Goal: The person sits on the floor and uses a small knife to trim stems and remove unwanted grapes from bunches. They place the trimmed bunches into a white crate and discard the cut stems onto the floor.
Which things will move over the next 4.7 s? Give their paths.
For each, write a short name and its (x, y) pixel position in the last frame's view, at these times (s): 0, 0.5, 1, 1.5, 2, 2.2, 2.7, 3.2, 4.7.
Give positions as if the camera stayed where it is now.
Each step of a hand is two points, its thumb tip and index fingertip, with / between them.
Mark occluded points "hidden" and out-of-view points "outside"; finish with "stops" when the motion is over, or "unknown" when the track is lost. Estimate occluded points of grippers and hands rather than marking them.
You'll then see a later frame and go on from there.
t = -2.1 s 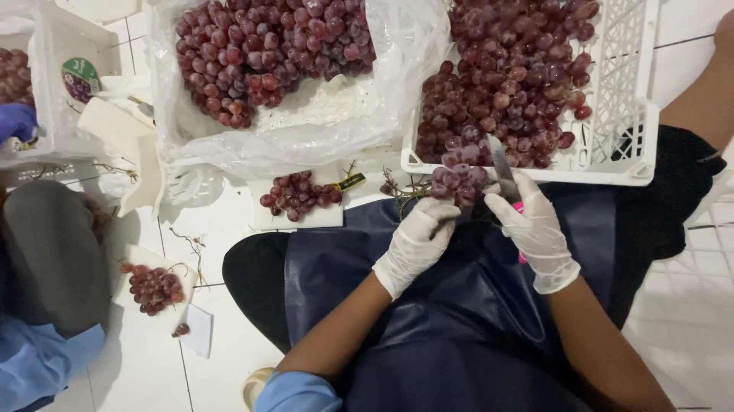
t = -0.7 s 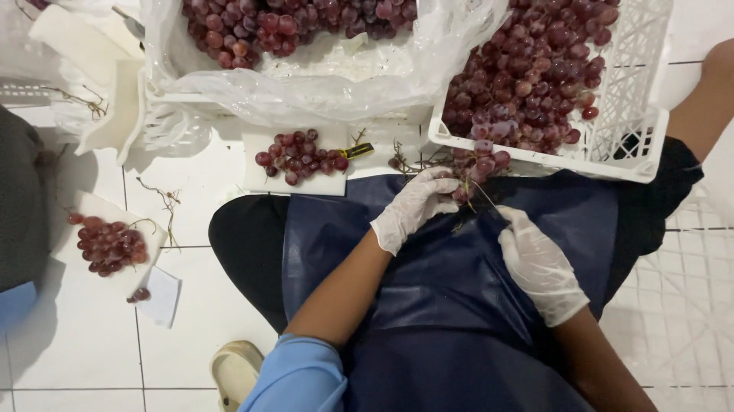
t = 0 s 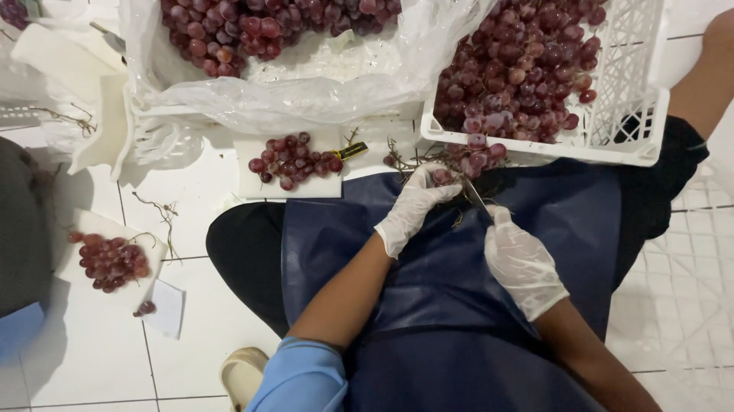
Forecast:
small knife with pink handle: (481, 207) (487, 201) (480, 196) (491, 206) (501, 216) (498, 192) (543, 162) (577, 153) (559, 163)
small red grape cluster: (442, 177) (442, 178) (433, 179) (443, 205) (460, 212) (468, 206) (502, 191) hidden hidden
left hand: (460, 189)/(447, 171) (460, 183)/(448, 170) (447, 186)/(438, 177) (435, 204)/(438, 188) (445, 213)/(469, 184) (447, 198)/(471, 181) (513, 175)/(512, 161) (533, 173)/(536, 173) (542, 156)/(545, 164)
right hand: (491, 229)/(486, 212) (490, 233)/(485, 214) (476, 218)/(472, 197) (469, 216)/(475, 187) (466, 226)/(473, 199) (484, 198)/(485, 195) (523, 169)/(525, 158) (559, 137)/(565, 126) (586, 175)/(566, 147)

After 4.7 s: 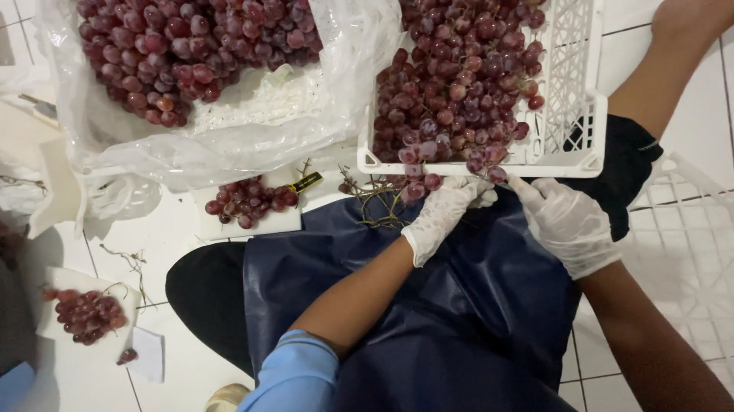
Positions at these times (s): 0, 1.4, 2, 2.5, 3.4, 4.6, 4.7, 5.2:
small knife with pink handle: (507, 187) (528, 178) (500, 186) (549, 173) (556, 136) (426, 225) (418, 235) (491, 208)
red grape bunch on long stem: (417, 177) (417, 177) (417, 177) hidden hidden (419, 184) (407, 188) (413, 189)
left hand: (490, 180)/(496, 186) (392, 204)/(389, 199) (431, 213)/(396, 180) (464, 122)/(473, 118) (524, 141)/(525, 131) (404, 239)/(408, 221) (355, 230)/(354, 220) (335, 201)/(331, 209)
right hand: (536, 195)/(510, 172) (525, 191)/(532, 167) (492, 189)/(491, 162) (542, 184)/(544, 168) (519, 146)/(545, 118) (413, 236)/(410, 217) (404, 240)/(396, 217) (490, 215)/(487, 201)

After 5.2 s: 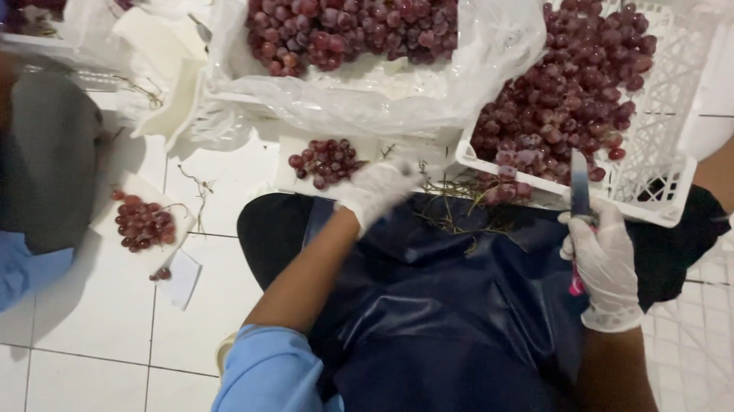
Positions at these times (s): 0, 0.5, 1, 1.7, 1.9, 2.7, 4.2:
small knife with pink handle: (579, 215) (545, 200) (574, 209) (584, 192) (576, 202) (528, 220) (577, 238)
red grape bunch on long stem: (505, 183) (506, 182) (533, 181) (539, 174) (537, 179) (518, 177) (518, 185)
left hand: (428, 175)/(414, 184) (482, 201)/(477, 196) (533, 206)/(539, 197) (524, 196)/(516, 183) (527, 199)/(517, 190) (513, 205)/(505, 197) (524, 208)/(523, 195)
right hand: (577, 221)/(577, 208) (555, 211)/(542, 187) (570, 225)/(572, 210) (576, 195)/(572, 194) (567, 208)/(562, 201) (552, 243)/(548, 222) (580, 262)/(568, 245)

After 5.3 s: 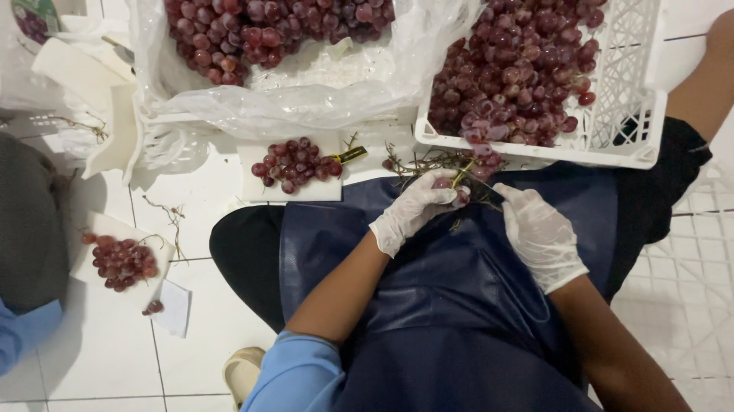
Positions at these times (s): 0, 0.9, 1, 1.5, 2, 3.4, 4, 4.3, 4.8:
small knife with pink handle: (493, 190) (500, 197) (495, 195) (499, 210) (547, 221) (517, 171) (503, 187) stops
small red grape cluster: (454, 190) (452, 193) (451, 187) (453, 192) (445, 236) hidden hidden hidden hidden
left hand: (461, 193)/(460, 172) (448, 181)/(458, 194) (447, 170)/(462, 183) (462, 189)/(453, 184) (444, 232)/(456, 225) (459, 163)/(456, 154) (478, 169)/(471, 168) (468, 163)/(465, 165) (476, 169)/(473, 168)
right hand: (503, 206)/(502, 188) (515, 210)/(497, 189) (515, 206)/(486, 180) (484, 206)/(477, 185) (557, 235)/(544, 226) (522, 188)/(518, 165) (512, 208)/(511, 179) (514, 203)/(510, 177) (510, 208)/(505, 182)

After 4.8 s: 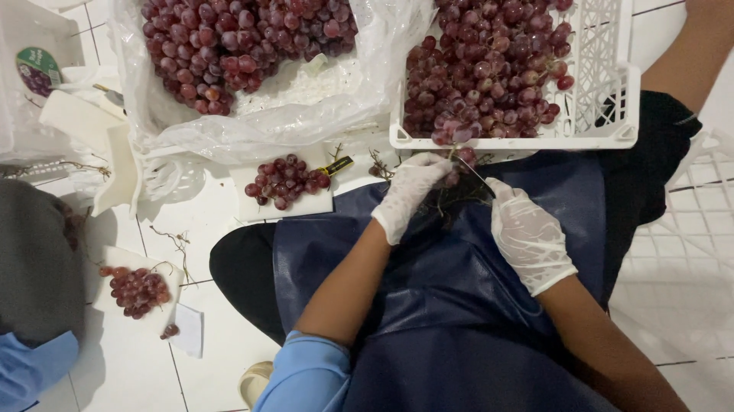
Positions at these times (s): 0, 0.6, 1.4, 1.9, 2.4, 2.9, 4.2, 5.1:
small knife with pink handle: (483, 183) (454, 195) (473, 180) (493, 162) (539, 75) hidden (533, 186) (489, 148)
red grape bunch on long stem: (459, 150) (452, 153) (448, 148) (449, 143) (441, 142) (441, 145) (445, 132) (460, 133)
small red grape cluster: hidden hidden (448, 154) (451, 159) (558, 67) hidden hidden hidden
left hand: (456, 166)/(455, 165) (449, 185)/(452, 162) (459, 185)/(462, 166) (455, 179)/(459, 167) (432, 183)/(442, 167) (426, 166)/(429, 167) (441, 146)/(443, 146) (453, 169)/(454, 163)
right hand: (489, 203)/(482, 177) (461, 211)/(468, 159) (450, 181)/(440, 150) (449, 171)/(447, 149) (535, 87)/(536, 61) (487, 146)/(483, 136) (529, 195)/(520, 168) (470, 161)/(484, 129)

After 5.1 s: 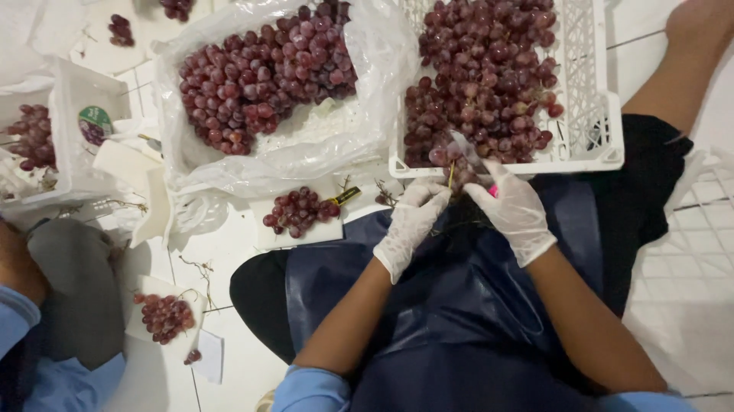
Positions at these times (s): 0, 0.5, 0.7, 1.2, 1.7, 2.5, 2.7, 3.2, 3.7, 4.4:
small knife with pink handle: (482, 174) (469, 193) (482, 200) (470, 201) (486, 172) (480, 160) (484, 161) (580, 149) (483, 199) (478, 188)
red grape bunch on long stem: (454, 161) (448, 168) (437, 169) (433, 175) (428, 178) (428, 177) (428, 169) (429, 169) (430, 169) (429, 180)
few loose red grapes: hidden hidden hidden (440, 182) (427, 188) (425, 199) (430, 209) (492, 122) hidden hidden
left hand: (449, 194)/(450, 189) (452, 186)/(447, 183) (442, 178)/(436, 181) (431, 183)/(435, 173) (427, 184)/(433, 173) (425, 200)/(415, 205) (445, 205)/(442, 207) (517, 158)/(479, 106) (443, 179)/(438, 183) (432, 183)/(433, 183)
right hand: (464, 187)/(476, 156) (472, 207)/(473, 191) (486, 209)/(481, 190) (489, 216)/(471, 191) (507, 172)/(470, 160) (480, 168)/(462, 154) (484, 170)/(468, 158) (587, 159)/(587, 143) (472, 212)/(481, 194) (486, 191)/(464, 180)

